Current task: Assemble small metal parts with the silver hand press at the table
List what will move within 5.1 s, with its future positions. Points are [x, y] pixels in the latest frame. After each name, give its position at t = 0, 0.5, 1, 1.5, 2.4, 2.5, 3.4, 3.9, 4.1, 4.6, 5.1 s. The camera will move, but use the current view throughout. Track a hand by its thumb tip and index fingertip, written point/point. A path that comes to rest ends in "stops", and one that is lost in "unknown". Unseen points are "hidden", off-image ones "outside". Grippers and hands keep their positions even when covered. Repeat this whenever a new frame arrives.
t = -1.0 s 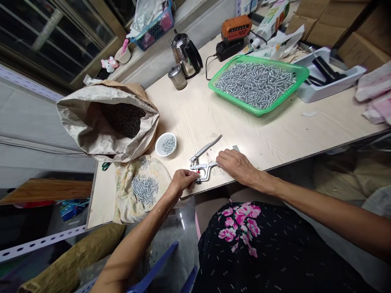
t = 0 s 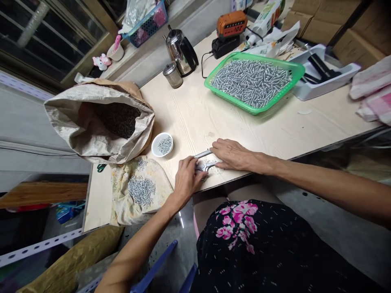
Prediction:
small metal pin: hidden hidden hidden hidden hidden hidden [160, 169] [200, 174] stops
left hand: [204, 171]/[199, 161] [212, 167]/[212, 161] [206, 167]/[204, 155] [194, 178]/[190, 184] [139, 158]/[141, 160] [141, 165]/[143, 167] [159, 165]/[160, 165] [202, 171]/[198, 177] [204, 171]/[199, 178] [205, 174]/[201, 181] [203, 175]/[201, 180]
right hand: [217, 164]/[216, 157] [218, 160]/[215, 162] [215, 168]/[212, 156] [216, 169]/[218, 171] [218, 166]/[221, 172] [218, 167]/[221, 172] [217, 165]/[220, 170] [222, 159]/[226, 163] [223, 159]/[226, 163] [224, 159]/[226, 164] [220, 166]/[209, 146]

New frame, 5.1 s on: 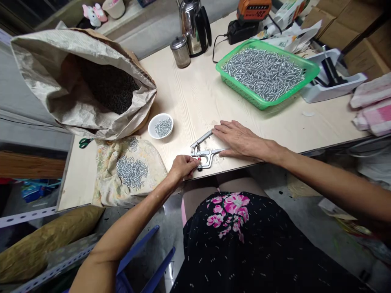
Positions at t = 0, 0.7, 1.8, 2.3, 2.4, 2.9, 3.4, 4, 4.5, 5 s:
silver hand press: [205, 151] [204, 150] [214, 148] [204, 152] stops
left hand: [200, 162]/[198, 167] [197, 155]/[195, 161] [216, 153]/[214, 145] [198, 162]/[194, 167] [198, 162]/[194, 167] [181, 144]/[181, 147] [138, 158]/[141, 161] [143, 168]/[147, 165] [143, 165]/[146, 166] [194, 158]/[192, 159]
right hand: [219, 155]/[211, 134] [218, 152]/[216, 141] [218, 154]/[218, 145] [219, 154]/[220, 154] stops

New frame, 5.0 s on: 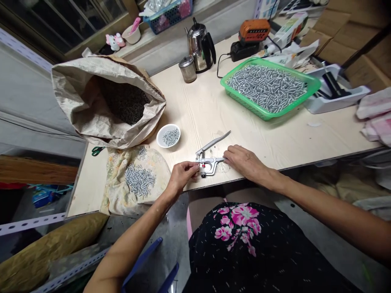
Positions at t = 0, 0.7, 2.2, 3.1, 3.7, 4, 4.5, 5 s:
silver hand press: [210, 158] [210, 156] [211, 160] [212, 162] [213, 161] [215, 161] [223, 161] [224, 163]
small metal pin: [200, 168] [203, 170] [205, 173] [209, 176] [210, 176] hidden hidden hidden
left hand: [201, 167]/[199, 168] [204, 168]/[202, 172] [209, 173]/[204, 177] [214, 175]/[209, 180] [215, 175]/[208, 180] [214, 168]/[210, 166] [224, 165]/[226, 154] [225, 165]/[225, 163]
right hand: [226, 158]/[227, 162] [227, 157]/[227, 161] [226, 158]/[227, 162] [215, 142]/[217, 145] [223, 164]/[221, 146] [223, 165]/[227, 153] [228, 163]/[228, 157] [226, 164]/[229, 163]

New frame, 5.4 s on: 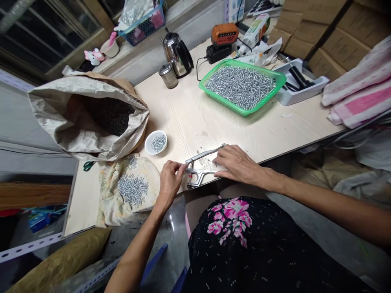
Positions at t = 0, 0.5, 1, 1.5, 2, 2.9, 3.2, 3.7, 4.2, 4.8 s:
silver hand press: [199, 168] [195, 163] [195, 157] [195, 158] [196, 160] [197, 155] stops
left hand: [187, 165]/[186, 168] [191, 175]/[187, 182] [157, 148]/[157, 148] [125, 163]/[128, 162] [141, 181]/[143, 185] [185, 166]/[183, 170] [184, 165]/[183, 167] [183, 166]/[183, 169] [192, 163]/[185, 171] [194, 167]/[188, 171]
right hand: [214, 174]/[215, 164] [208, 159]/[210, 161] [210, 158]/[214, 161] [210, 160]/[213, 161] [210, 162]/[214, 161] [209, 157]/[211, 160] [210, 157]/[211, 159] stops

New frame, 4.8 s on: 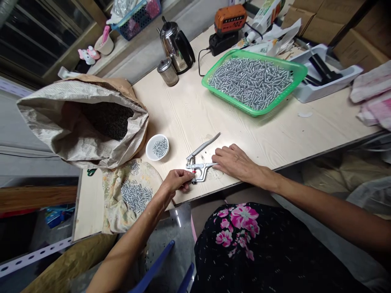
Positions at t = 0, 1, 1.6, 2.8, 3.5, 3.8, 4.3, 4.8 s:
silver hand press: [200, 163] [200, 166] [199, 165] [209, 163] [198, 171] stops
left hand: [198, 174]/[192, 179] [202, 179]/[196, 184] [197, 175]/[193, 179] [211, 167]/[211, 164] [192, 181]/[189, 187] [169, 165]/[169, 167] [150, 191]/[149, 193] [161, 185]/[162, 184]
right hand: [214, 163]/[215, 163] [207, 158]/[206, 147] [214, 165]/[210, 153] [215, 164]/[215, 161] [215, 151]/[214, 154] [217, 149]/[216, 155] [218, 150]/[218, 156] [209, 173]/[212, 173]

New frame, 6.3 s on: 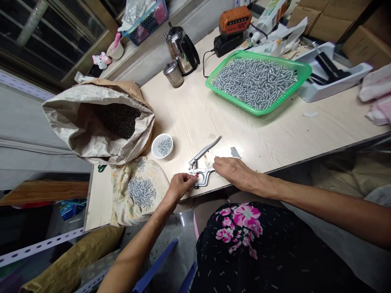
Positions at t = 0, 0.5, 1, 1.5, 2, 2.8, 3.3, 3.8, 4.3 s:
left hand: [199, 178]/[195, 184] [190, 179]/[191, 181] [194, 174]/[192, 180] [197, 177]/[195, 183] [198, 180]/[196, 187] [198, 183]/[197, 188] [223, 186]/[227, 182] [220, 183]/[222, 182] [195, 183]/[195, 187]
right hand: [222, 168]/[219, 176] [224, 168]/[219, 174] [225, 169]/[218, 175] [221, 172]/[220, 178] [222, 170]/[220, 178] [223, 170]/[218, 175] [213, 147]/[211, 151] [207, 147]/[208, 150] [221, 170]/[220, 177]

